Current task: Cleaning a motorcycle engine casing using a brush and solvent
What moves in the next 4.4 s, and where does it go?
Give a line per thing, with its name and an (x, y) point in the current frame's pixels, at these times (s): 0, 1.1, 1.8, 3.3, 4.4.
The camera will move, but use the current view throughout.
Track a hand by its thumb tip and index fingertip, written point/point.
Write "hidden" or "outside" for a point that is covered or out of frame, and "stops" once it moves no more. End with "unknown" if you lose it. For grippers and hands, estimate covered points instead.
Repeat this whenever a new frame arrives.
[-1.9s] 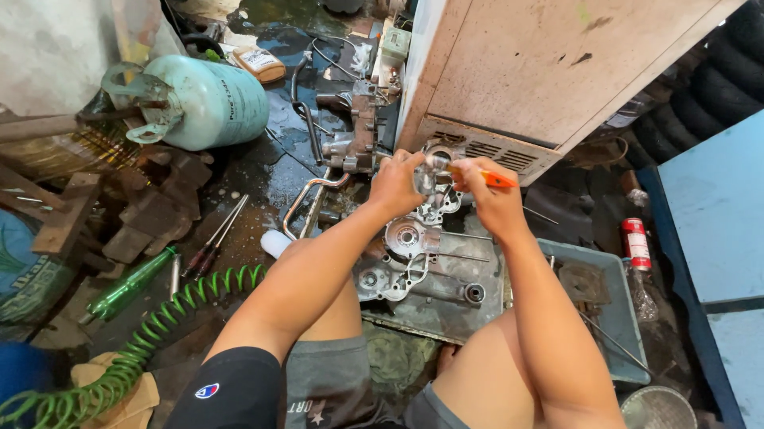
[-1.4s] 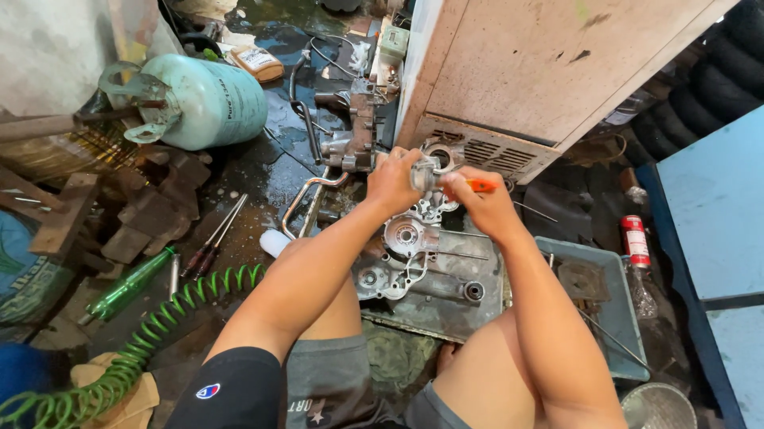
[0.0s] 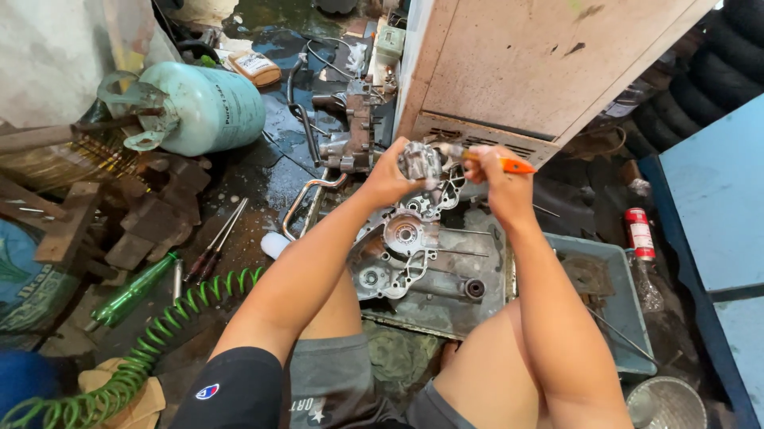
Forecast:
orange-handled paintbrush: (487, 160) (493, 160) (487, 170) (486, 168) (464, 177)
left hand: (435, 185)/(421, 155) (419, 155)/(409, 149) (421, 148)/(419, 155) (401, 135)/(406, 155) (404, 144)/(393, 158)
right hand: (484, 152)/(470, 155) (493, 152)/(477, 153) (475, 161)/(459, 167) (475, 159)/(458, 160) (453, 165)/(444, 174)

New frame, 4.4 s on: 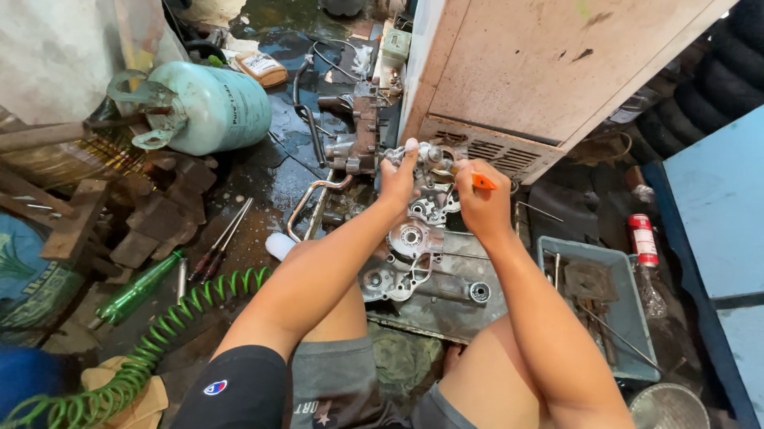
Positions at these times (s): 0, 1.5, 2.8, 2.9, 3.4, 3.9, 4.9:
orange-handled paintbrush: (474, 179) (505, 172) (497, 167) (495, 168) (513, 176) (547, 179) (553, 196)
small silver metal engine part: (420, 161) (427, 164) (416, 159) (416, 160) (438, 166) (461, 177) (479, 198)
left hand: (413, 145)/(400, 159) (441, 166)/(413, 159) (387, 130)/(418, 150) (385, 131)/(418, 149) (456, 191)/(430, 153) (466, 188)/(466, 186) (458, 202)/(478, 204)
right hand: (463, 166)/(454, 175) (503, 165)/(491, 172) (496, 156)/(478, 158) (499, 158)/(478, 158) (508, 156)/(489, 154) (555, 165)/(534, 176) (558, 176)/(535, 191)

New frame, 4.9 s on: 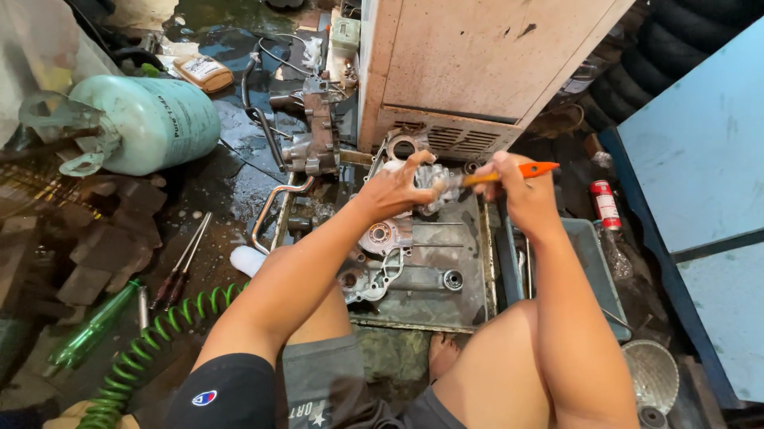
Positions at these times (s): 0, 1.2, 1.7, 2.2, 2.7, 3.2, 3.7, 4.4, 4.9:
orange-handled paintbrush: (499, 176) (484, 172) (499, 174) (491, 175) (498, 174) (484, 170) (462, 178) (450, 180) (448, 186)
small silver metal engine part: (433, 186) (437, 201) (427, 187) (430, 190) (423, 184) (423, 179) (410, 169) (410, 199) (410, 197)
left hand: (414, 192)/(434, 192) (418, 201)/(429, 209) (411, 197)/(417, 193) (416, 195)/(421, 195) (408, 190)/(415, 187) (424, 198)/(418, 173) (434, 190)/(410, 152) (421, 220)/(406, 194) (415, 222)/(406, 192)
right hand: (500, 156)/(482, 173) (480, 156)/(469, 170) (501, 152)/(484, 172) (488, 156)/(472, 173) (504, 153)/(485, 174) (486, 155)/(467, 167) (447, 167)/(436, 178) (439, 170)/(433, 185) (425, 179)/(424, 196)

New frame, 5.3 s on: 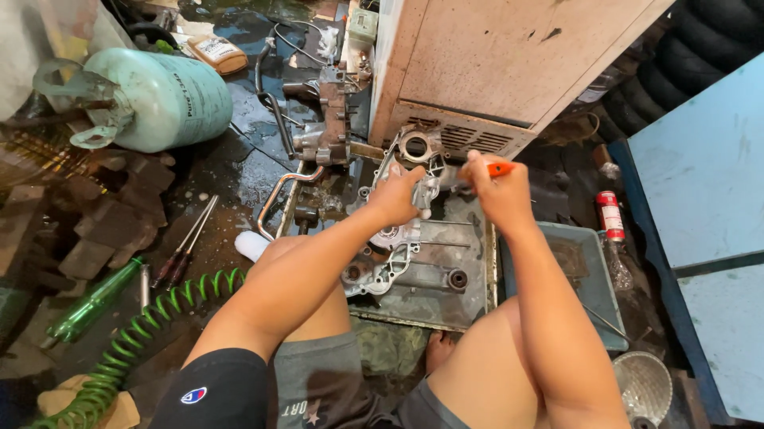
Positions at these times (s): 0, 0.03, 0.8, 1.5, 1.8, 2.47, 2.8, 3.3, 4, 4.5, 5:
orange-handled paintbrush: (482, 172) (480, 168) (478, 174) (475, 179) (489, 170) (454, 181) (446, 170) (458, 160) (472, 156) (464, 160) (464, 164)
small silver metal engine part: (425, 192) (425, 191) (424, 186) (426, 184) (424, 184) (424, 185) (421, 169) (416, 142) (398, 158) (405, 164) (413, 170)
left hand: (420, 213)/(420, 184) (420, 213)/(419, 184) (435, 209)/(423, 179) (431, 205)/(422, 172) (430, 206)/(422, 174) (436, 212)/(426, 160) (383, 157)/(414, 184) (393, 124)/(403, 124) (368, 120)/(390, 138) (362, 125)/(397, 140) (408, 137)/(401, 147)
right hand: (470, 158)/(461, 177) (469, 158)/(460, 176) (466, 160)/(460, 176) (460, 170)/(456, 191) (475, 161)/(464, 174) (439, 189)/(444, 172) (431, 175)/(443, 157) (442, 159)/(451, 152) (482, 126)/(452, 157) (459, 146)/(443, 155) (443, 151)/(436, 164)

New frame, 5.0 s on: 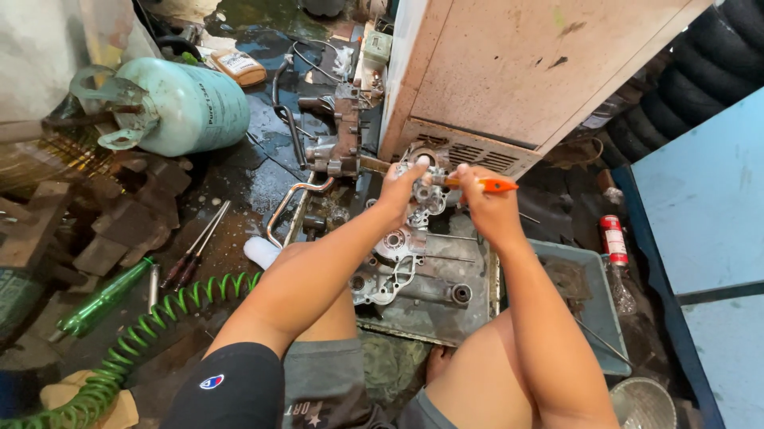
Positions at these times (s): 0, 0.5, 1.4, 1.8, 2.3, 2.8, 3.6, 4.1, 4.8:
orange-handled paintbrush: (477, 184) (484, 180) (490, 180) (492, 181) (501, 183) (505, 179) (500, 183) stops
left hand: (423, 156)/(415, 165) (416, 160)/(415, 173) (433, 164)/(424, 160) (439, 182)/(436, 167) (441, 184)/(439, 168) (435, 175)/(435, 164) (439, 183)/(435, 170) (437, 181)/(432, 169) (420, 162)/(413, 174)
right hand: (458, 171)/(451, 182) (474, 165)/(465, 182) (482, 166)/(470, 180) (485, 165)/(475, 182) (491, 166)/(478, 185) (507, 159)/(488, 174) (490, 169)/(484, 185) (494, 164)/(480, 181) (482, 170)/(473, 188)

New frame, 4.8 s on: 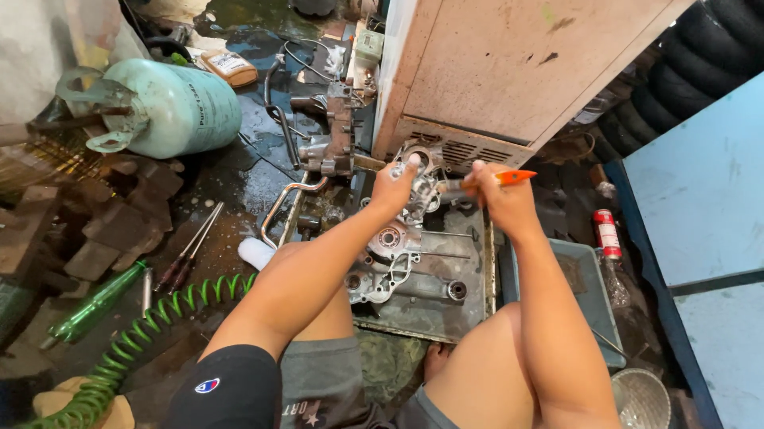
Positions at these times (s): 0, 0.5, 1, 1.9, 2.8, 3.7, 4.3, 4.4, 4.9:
orange-handled paintbrush: (487, 180) (452, 190) (447, 187) (474, 194) (493, 181) (488, 184) (494, 181) (492, 181) (500, 180)
small silver metal engine part: (415, 186) (417, 190) (419, 178) (418, 176) (421, 178) (431, 190) (433, 193) (432, 193) (420, 190)
left hand: (413, 160)/(407, 172) (423, 157)/(408, 176) (397, 143)/(426, 157) (400, 151)/(425, 170) (400, 153)/(429, 162) (421, 164)/(436, 172) (431, 172)/(446, 173) (424, 170)/(440, 181) (400, 155)/(443, 170)
right hand: (474, 166)/(465, 184) (441, 179)/(435, 194) (432, 173)/(429, 179) (458, 186)/(456, 193) (479, 163)/(474, 185) (468, 169)/(464, 187) (479, 165)/(472, 183) (485, 165)/(473, 183) (490, 162)/(481, 180)

